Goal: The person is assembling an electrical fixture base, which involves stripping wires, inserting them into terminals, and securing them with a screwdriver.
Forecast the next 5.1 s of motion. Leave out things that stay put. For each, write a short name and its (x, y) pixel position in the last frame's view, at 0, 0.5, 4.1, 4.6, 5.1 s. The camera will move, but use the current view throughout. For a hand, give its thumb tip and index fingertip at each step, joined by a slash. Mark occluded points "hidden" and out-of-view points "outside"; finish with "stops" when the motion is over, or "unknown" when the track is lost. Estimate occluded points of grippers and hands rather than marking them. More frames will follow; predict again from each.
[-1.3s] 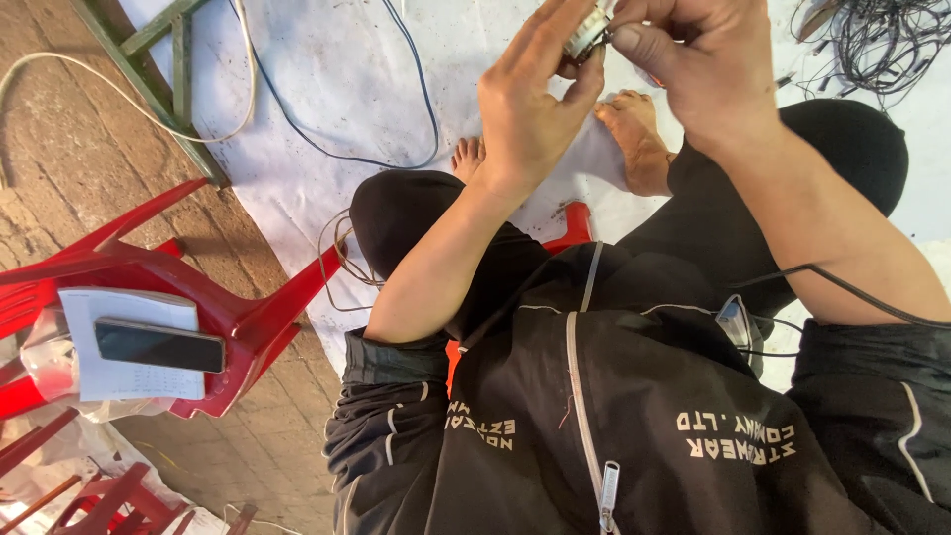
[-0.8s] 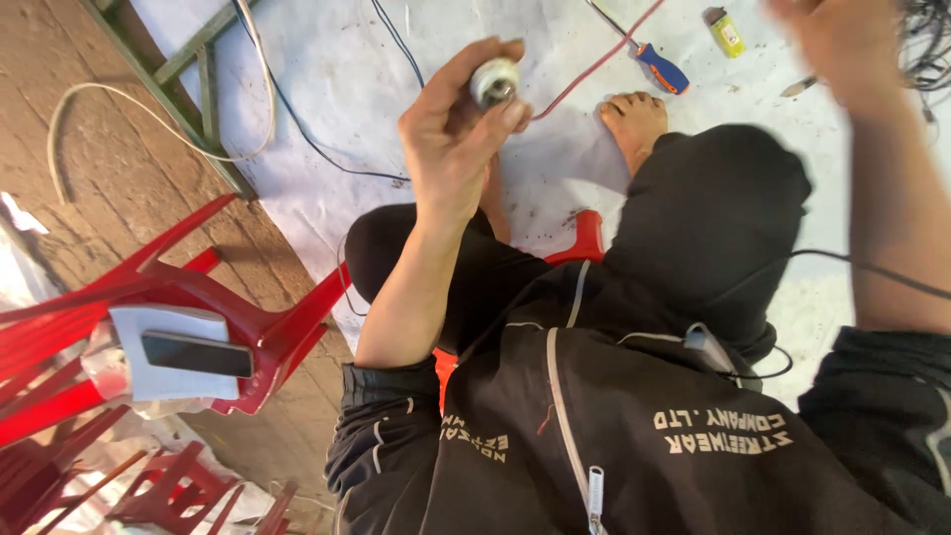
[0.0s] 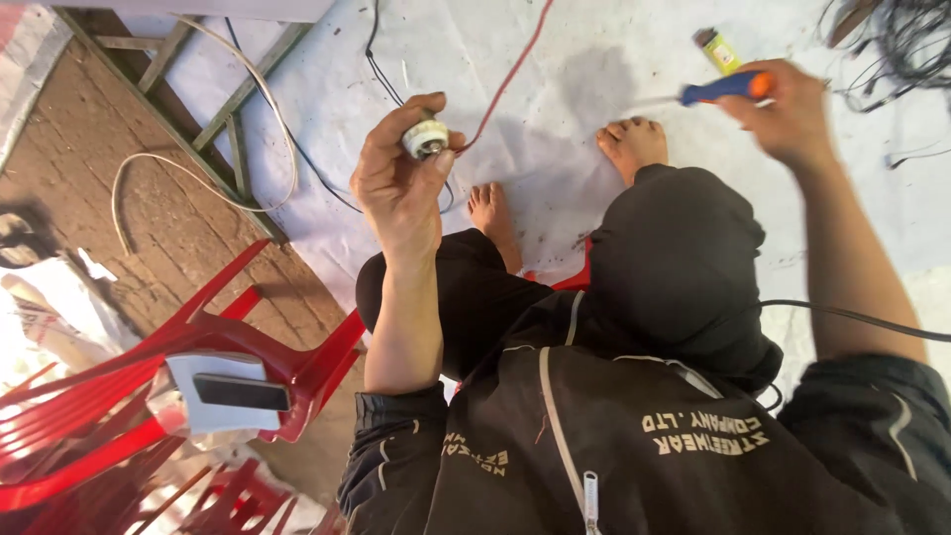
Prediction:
white round lamp socket: (425, 138) (409, 169) (397, 152) (384, 150) (345, 128)
red wire: (513, 73) (534, 116) (473, 110) (418, 107) (421, 108)
blue and orange screwdriver: (698, 94) (671, 106) hidden hidden (760, 15)
left hand: (453, 156)/(420, 115) (447, 180)/(403, 150) (435, 146)/(391, 138) (420, 136)/(396, 144) (333, 128)/(337, 112)
right hand: (725, 102)/(741, 75) outside unknown

